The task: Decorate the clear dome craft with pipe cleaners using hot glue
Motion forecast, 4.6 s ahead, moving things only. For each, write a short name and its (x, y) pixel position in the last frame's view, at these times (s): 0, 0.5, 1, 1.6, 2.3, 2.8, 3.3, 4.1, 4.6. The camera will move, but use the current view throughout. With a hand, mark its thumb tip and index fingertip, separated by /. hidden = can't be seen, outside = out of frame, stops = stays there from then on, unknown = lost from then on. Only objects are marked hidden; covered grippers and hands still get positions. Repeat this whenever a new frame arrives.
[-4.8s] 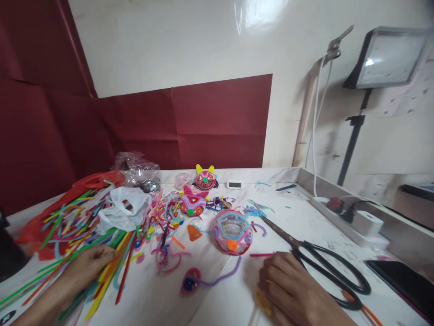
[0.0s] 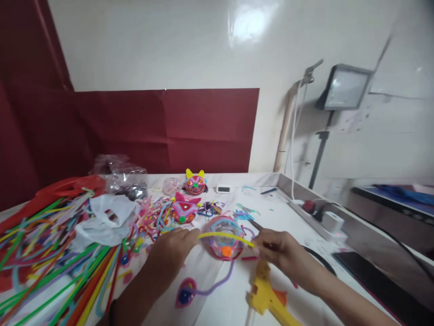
yellow pipe cleaner: (210, 234) (218, 221) (217, 221) (214, 221) (214, 222) stops
left hand: (192, 239)/(199, 237) (189, 231)/(212, 220) (187, 234)/(208, 225) stops
right hand: (249, 248)/(256, 260) (245, 229)/(246, 231) (242, 229)/(242, 232) (240, 227)/(240, 232) (241, 229)/(240, 232) (242, 231)/(240, 233) (244, 230)/(241, 234) stops

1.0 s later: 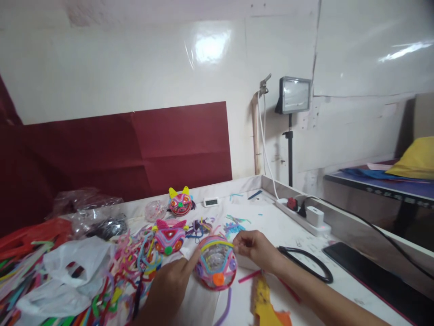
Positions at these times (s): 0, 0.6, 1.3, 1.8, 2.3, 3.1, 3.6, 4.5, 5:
yellow pipe cleaner: (207, 245) (204, 246) (204, 247) (205, 248) (205, 248) (205, 249) (206, 251) (203, 270) (202, 273)
left hand: (175, 270)/(198, 252) (177, 269)/(197, 252) (177, 274)/(198, 251) (180, 272)/(198, 253) (186, 271)/(198, 257) (187, 272)/(199, 254) (186, 273)/(199, 253) (184, 285)/(190, 275) unknown
right hand: (234, 249)/(235, 251) (232, 247)/(234, 252) (233, 249)/(234, 252) (235, 251)/(234, 254) (236, 250)/(234, 254) (237, 252)/(234, 254) (238, 253)/(235, 253) (242, 261)/(235, 262) (235, 263)/(234, 270)

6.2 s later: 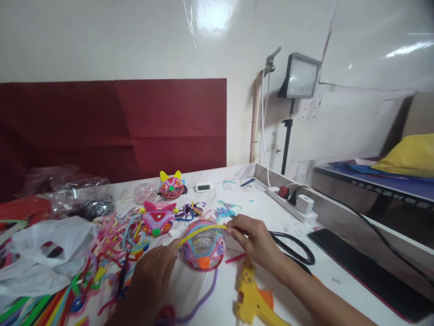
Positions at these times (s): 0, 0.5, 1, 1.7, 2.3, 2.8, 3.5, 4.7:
yellow pipe cleaner: (192, 234) (190, 232) (192, 232) (259, 263) (208, 235) (277, 251) (194, 240) (207, 234)
left hand: (176, 256)/(181, 242) (169, 250)/(178, 239) (171, 249)/(181, 239) (199, 303)/(207, 281) (187, 260)/(186, 231) (194, 256)/(191, 222) (192, 266)/(192, 227) (192, 241)/(196, 229)
right hand: (228, 229)/(225, 233) (227, 232)/(220, 233) (229, 231)/(223, 234) (264, 189)/(268, 209) (217, 233)/(212, 242) (216, 236)/(212, 242) (207, 241)/(202, 248) (215, 238)/(212, 242)

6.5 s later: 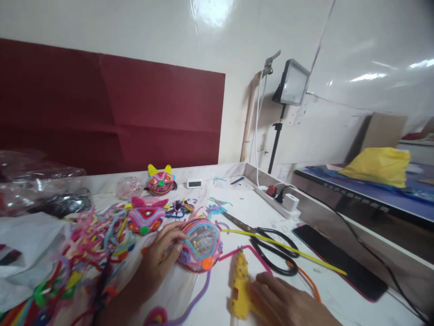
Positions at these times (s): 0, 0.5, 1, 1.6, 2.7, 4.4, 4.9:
yellow hot glue gun: (242, 292) hidden hidden (223, 234) (218, 230) (225, 228) (233, 256)
left hand: (179, 243)/(186, 241) (179, 247)/(185, 244) (180, 246)/(185, 246) (178, 246)/(183, 249) (180, 247)/(183, 250) stops

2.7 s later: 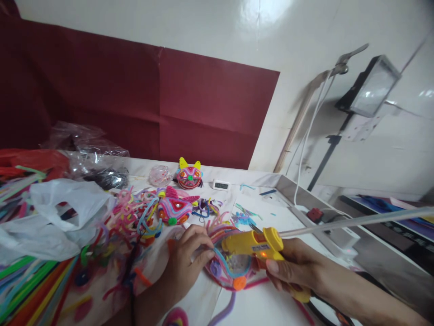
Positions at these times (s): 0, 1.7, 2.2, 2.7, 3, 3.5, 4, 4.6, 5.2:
yellow hot glue gun: (258, 245) (264, 244) (269, 280) (275, 325) stops
left hand: (209, 249)/(213, 254) (208, 248)/(213, 255) (210, 248)/(213, 257) (209, 247)/(212, 252) (209, 248)/(211, 253) (211, 249)/(212, 234) (211, 250)/(215, 228) (212, 249)/(215, 230) (215, 251)/(218, 230)
right hand: (261, 261)/(271, 277) (269, 260)/(280, 274) unknown

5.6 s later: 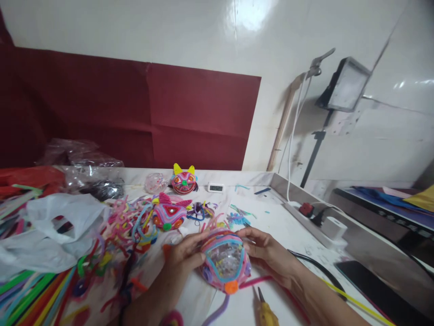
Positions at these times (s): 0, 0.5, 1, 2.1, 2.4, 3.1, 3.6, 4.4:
left hand: (206, 257)/(211, 234) (206, 257)/(212, 235) (205, 255)/(212, 234) (209, 251)/(213, 231) (212, 254)/(221, 234) (212, 254)/(222, 238) (210, 255)/(220, 234) (209, 255)/(217, 234)

